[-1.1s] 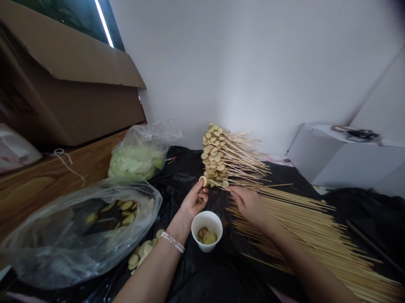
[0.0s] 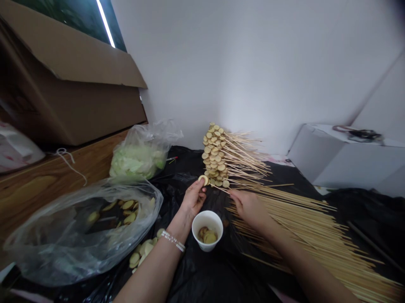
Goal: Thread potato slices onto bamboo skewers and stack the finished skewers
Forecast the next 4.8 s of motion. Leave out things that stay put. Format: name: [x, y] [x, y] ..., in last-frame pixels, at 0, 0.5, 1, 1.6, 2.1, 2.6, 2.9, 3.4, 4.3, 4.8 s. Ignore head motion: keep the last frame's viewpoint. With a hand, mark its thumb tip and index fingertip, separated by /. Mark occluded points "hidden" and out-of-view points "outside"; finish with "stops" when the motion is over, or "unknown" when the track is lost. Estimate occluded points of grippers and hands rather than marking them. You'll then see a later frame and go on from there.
large yellow potato slice: [203, 180] [205, 182] [207, 181] [206, 180] [208, 182] [210, 184] [211, 183] [210, 182] [217, 188] [213, 184]
left hand: [206, 179]/[203, 179] [210, 180]/[206, 183] [211, 179]/[211, 183] [210, 179]/[210, 185] [213, 182]/[212, 187] [216, 184]/[214, 189] [216, 184]/[215, 189] [211, 180]/[212, 187] [221, 186]/[220, 193] [217, 184]/[217, 190]
right hand: [233, 196]/[226, 196] [234, 200]/[227, 198] [232, 196]/[227, 199] [235, 197]/[230, 200] [234, 199]/[230, 204] [234, 198]/[231, 205] [232, 200]/[230, 207] [231, 198]/[228, 204] [228, 198]/[225, 205] [227, 201]/[224, 208]

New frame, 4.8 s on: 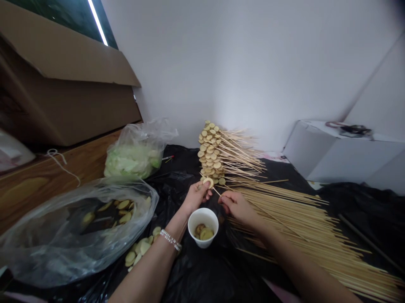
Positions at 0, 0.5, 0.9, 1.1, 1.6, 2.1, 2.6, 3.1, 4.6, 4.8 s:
bamboo skewer: [218, 194] [218, 193] [220, 193] [225, 186] [220, 189] [220, 190] [218, 196] [226, 187] [225, 191] [225, 191]
large yellow potato slice: [208, 183] [208, 183] [214, 187] [221, 180] [217, 185] [216, 185] [212, 193] [221, 182] [220, 188] [220, 189]
handful of potato slices: hidden hidden hidden [200, 195] [201, 191] [200, 193] [206, 200] [204, 199] [194, 184] [194, 184]
left hand: [211, 182]/[211, 188] [212, 183]/[212, 189] [215, 184]/[214, 192] [201, 176]/[208, 180] [201, 185]/[206, 177] [202, 185]/[204, 178] [210, 189]/[213, 189] [208, 187]/[212, 188] [195, 178]/[193, 176] [195, 178]/[193, 176]
right hand: [222, 198]/[219, 205] [223, 197]/[220, 204] [223, 193]/[220, 200] [225, 189]/[222, 194] [221, 193]/[222, 200] [219, 196]/[219, 198] [216, 201]/[213, 198] [224, 190]/[222, 193] [229, 192]/[223, 195] [229, 192]/[223, 195]

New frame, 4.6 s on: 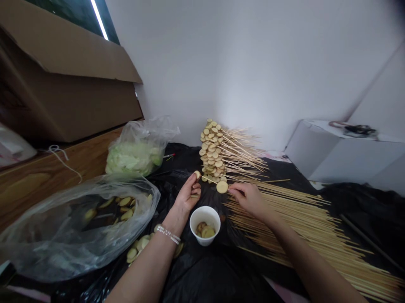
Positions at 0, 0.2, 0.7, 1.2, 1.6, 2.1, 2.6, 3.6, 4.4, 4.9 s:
handful of potato slices: [196, 182] [196, 182] [196, 181] [196, 180] [197, 181] [198, 182] [198, 181] [201, 182] [200, 183] [204, 185]
left hand: [197, 176]/[195, 174] [197, 176]/[194, 175] [200, 176]/[197, 173] [200, 175]/[197, 174] [199, 176]/[197, 177] [201, 176]/[199, 178] [201, 176]/[200, 177] [205, 178]/[204, 181] [203, 178]/[199, 180] [212, 182]/[207, 184]
right hand: [231, 191]/[225, 193] [231, 191]/[225, 193] [231, 192]/[226, 195] [229, 194]/[226, 199] [232, 195]/[228, 196] [229, 196]/[226, 201] [227, 195]/[224, 200] stops

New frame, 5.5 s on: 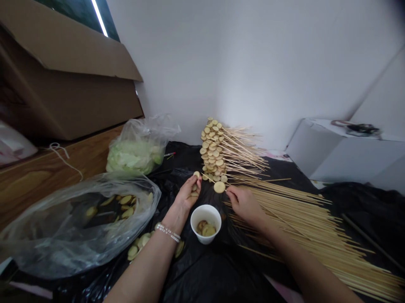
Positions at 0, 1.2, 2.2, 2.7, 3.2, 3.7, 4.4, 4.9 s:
bamboo skewer: [225, 189] [226, 191] [222, 198] [223, 195] [228, 189] [226, 189] [225, 192] [228, 188]
large yellow potato slice: [219, 187] [220, 189] [217, 197] [217, 193] [223, 187] [221, 187] [219, 190] [223, 185]
right hand: [228, 193]/[225, 197] [230, 194]/[228, 200] [227, 199]/[226, 206] [227, 197]/[227, 203] [232, 191]/[230, 197] [231, 191]/[228, 196] [230, 194]/[228, 199] [232, 191]/[229, 196]

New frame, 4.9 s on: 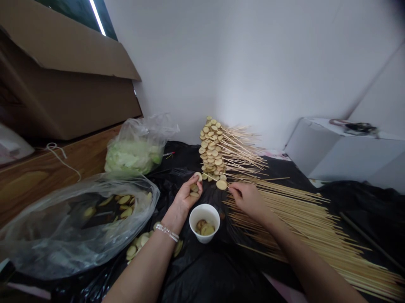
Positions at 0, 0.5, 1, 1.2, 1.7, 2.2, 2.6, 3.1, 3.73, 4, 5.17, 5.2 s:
small pale potato slice: [198, 177] [197, 176] [197, 176] [198, 175] [199, 175] [199, 176] [200, 176] [200, 176] [212, 183] stops
handful of potato slices: [194, 189] [194, 190] [194, 191] [194, 191] [194, 190] [195, 192] [196, 194] [197, 193] [201, 199] [200, 196] [197, 191] [197, 191]
left hand: [198, 178]/[196, 175] [198, 179]/[195, 175] [197, 178]/[196, 176] [198, 179]/[196, 176] [197, 177]/[196, 175] [198, 178]/[197, 176] [201, 178]/[199, 177] [201, 177]/[198, 178] [214, 182]/[211, 184] [205, 180]/[207, 180] [198, 179]/[197, 175] [198, 179]/[197, 175]

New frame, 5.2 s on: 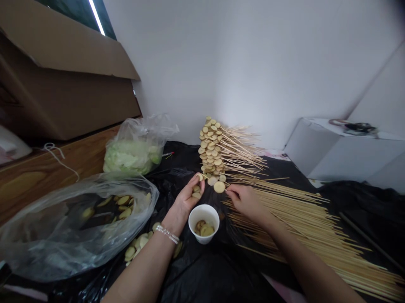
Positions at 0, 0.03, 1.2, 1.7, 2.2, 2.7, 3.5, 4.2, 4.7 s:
left hand: [198, 178]/[196, 174] [198, 178]/[196, 174] [199, 179]/[197, 173] [201, 181]/[199, 175] [207, 183]/[204, 178] [207, 182]/[205, 176] [201, 183]/[201, 174] [196, 180]/[199, 174] [197, 178]/[198, 174]

